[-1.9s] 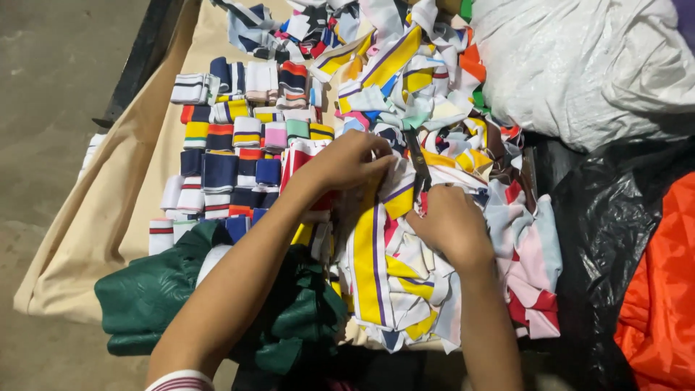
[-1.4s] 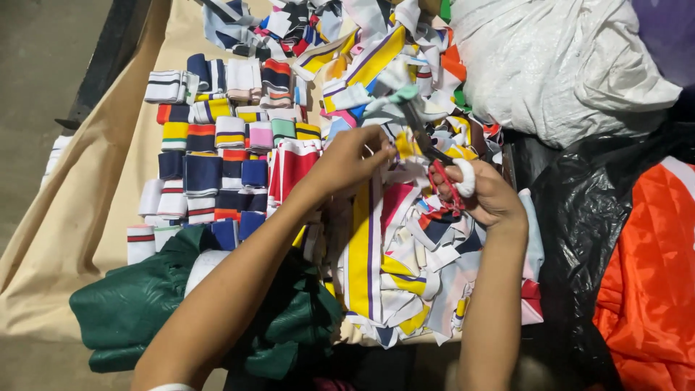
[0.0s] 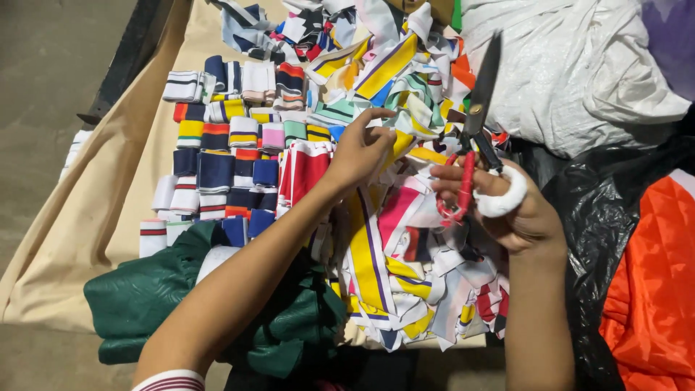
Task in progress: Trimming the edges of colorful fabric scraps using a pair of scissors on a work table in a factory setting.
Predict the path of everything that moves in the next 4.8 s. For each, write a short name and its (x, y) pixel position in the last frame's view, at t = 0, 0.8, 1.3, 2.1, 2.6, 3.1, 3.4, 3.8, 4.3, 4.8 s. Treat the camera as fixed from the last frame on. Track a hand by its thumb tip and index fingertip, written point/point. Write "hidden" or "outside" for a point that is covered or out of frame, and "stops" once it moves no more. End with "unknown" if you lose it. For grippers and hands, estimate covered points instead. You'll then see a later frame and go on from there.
large black scissors with red and white-wrapped handles: (474, 126) (447, 125) (405, 128) (445, 126) (426, 93) (416, 121) (435, 114) (430, 116) (423, 117) (454, 115)
left hand: (393, 138)/(397, 117) (389, 142)/(404, 107) (381, 133)/(371, 103) (377, 132)/(376, 106) (376, 133)/(390, 124) (396, 137)/(398, 133) (380, 146)/(389, 102) (399, 168)/(414, 103) (396, 167)/(405, 97) (387, 148)/(401, 143)
right hand: (473, 175)/(457, 164) (403, 157)/(412, 151) (380, 172)/(395, 162) (416, 153)/(425, 151) (407, 118)/(408, 115) (395, 139)/(406, 140) (406, 134)/(413, 139) (402, 140)/(411, 138) (389, 150)/(402, 142) (416, 141)/(425, 135)

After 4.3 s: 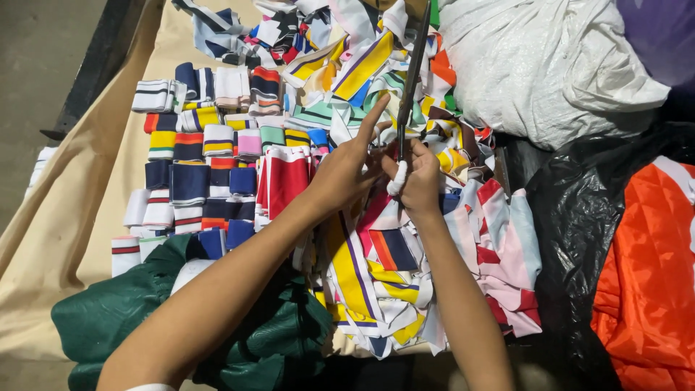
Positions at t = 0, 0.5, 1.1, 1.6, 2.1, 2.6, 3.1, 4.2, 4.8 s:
large black scissors with red and white-wrapped handles: (404, 117) (436, 114) (418, 115) (413, 114) (391, 125) (422, 120) (418, 123) (412, 123) (443, 125)
left hand: (378, 170)/(382, 98) (370, 150)/(384, 145) (379, 146)/(386, 110) (375, 150)/(376, 130) (372, 144)/(370, 154) (373, 148)/(375, 126) (371, 158)/(379, 128) (367, 152)/(364, 117) (384, 155)/(359, 79)
right hand: (372, 152)/(385, 144) (398, 142)/(408, 136) (392, 140)/(398, 147) (377, 148)/(390, 144) (381, 160)/(396, 156) (399, 136)/(403, 145) (388, 145)/(396, 155) (380, 162)/(392, 158) (404, 155)/(414, 155)

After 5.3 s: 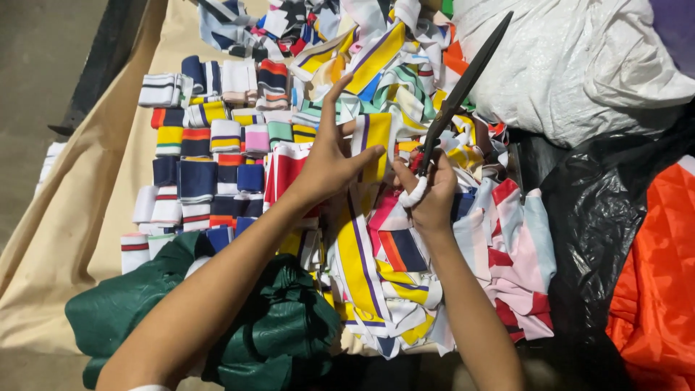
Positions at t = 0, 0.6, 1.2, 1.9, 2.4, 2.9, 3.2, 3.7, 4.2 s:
large black scissors with red and white-wrapped handles: (441, 122) (402, 159) (397, 171) (393, 168) (395, 172) (392, 173) (391, 177) (385, 183) (394, 186)
yellow fabric strip with purple and white edges: (350, 217) (347, 193) (342, 194) (346, 195) (352, 193) (350, 193) (354, 193) (353, 194) (361, 195)
left hand: (385, 142)/(349, 62) (354, 109)/(305, 52) (345, 104)/(310, 61) (367, 124)/(340, 72) (384, 128)/(368, 69) (367, 120)/(345, 82) (357, 110)/(341, 74) (351, 107)/(334, 70) (378, 128)/(359, 82)
right hand: (394, 161)/(411, 159) (435, 207)/(407, 197) (432, 215)/(406, 201) (412, 220)/(401, 213) (408, 225)/(386, 205) (396, 234)/(391, 221) (404, 238)/(392, 221) stops

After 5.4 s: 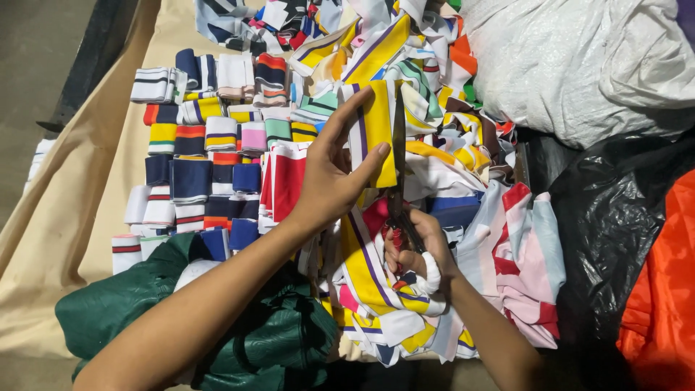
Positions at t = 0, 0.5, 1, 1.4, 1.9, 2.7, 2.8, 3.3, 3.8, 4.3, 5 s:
left hand: (384, 148)/(365, 93) (387, 148)/(367, 91) (386, 150)/(366, 93) (389, 151)/(368, 93) (387, 152)/(367, 94) (388, 152)/(366, 93) (389, 152)/(367, 94) (390, 154)/(370, 96) (393, 154)/(372, 96) (395, 156)/(375, 97) (396, 160)/(378, 100)
right hand: (396, 256)/(392, 238) (395, 258)/(386, 236) (389, 257)/(385, 238) (395, 261)/(385, 240) (391, 255)/(386, 241) (382, 253)/(386, 243) (385, 255)/(387, 241) (385, 254)/(387, 237) (383, 249)/(386, 240) (388, 254)/(388, 238) (394, 258)/(388, 237)

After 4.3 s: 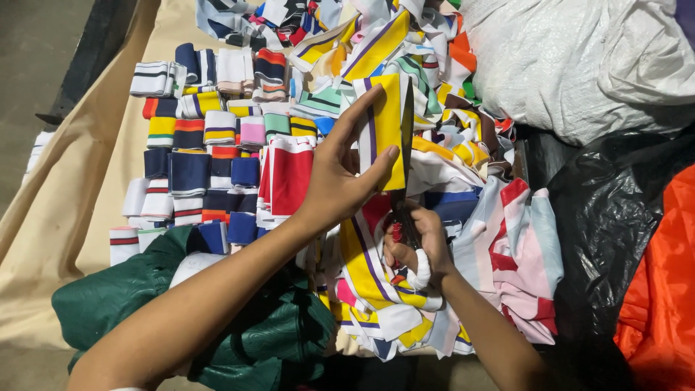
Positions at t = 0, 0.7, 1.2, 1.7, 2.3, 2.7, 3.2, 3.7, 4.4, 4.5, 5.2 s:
large black scissors with red and white-wrapped handles: (400, 198) (401, 198) (401, 198) (404, 197) (402, 198) (397, 187) (373, 179) (376, 176) (380, 180) stops
yellow fabric strip with purple and white edges: (366, 198) (370, 196) (365, 198) (357, 209) (358, 210) (345, 207) (334, 196) (339, 189) stops
left hand: (395, 148)/(374, 88) (396, 152)/(377, 91) (398, 153)/(378, 92) (392, 162)/(373, 99) (389, 161)/(372, 94) (374, 141)/(348, 64) (361, 134)/(339, 58) (354, 118)/(343, 62) (362, 130)/(350, 64) stops
right hand: (387, 247)/(388, 232) (393, 252)/(387, 231) (391, 249)/(389, 233) (397, 255)/(391, 233) (395, 254)/(390, 234) (390, 254)/(386, 234) (359, 232)/(367, 229) (365, 235)/(371, 226) (371, 239)/(373, 213) (366, 237)/(371, 212) (362, 231)/(368, 215)

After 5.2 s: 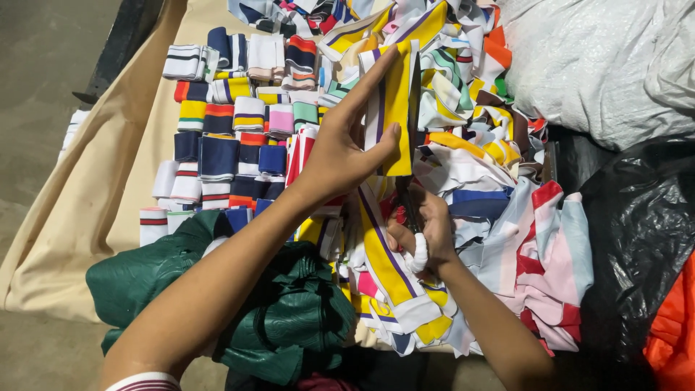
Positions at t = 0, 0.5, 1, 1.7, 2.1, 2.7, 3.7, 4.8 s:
left hand: (397, 126)/(391, 55) (398, 132)/(395, 57) (393, 129)/(391, 55) (393, 128)/(394, 54) (388, 103)/(393, 62) (386, 109)/(378, 48) (385, 119)/(384, 52) (390, 127)/(389, 53)
right hand: (387, 225)/(392, 210) (390, 230)/(388, 202) (388, 229)/(391, 209) (385, 223)/(394, 215) (386, 229)/(394, 221) (388, 241)/(391, 222) (384, 233)/(391, 220) (382, 231)/(392, 220)

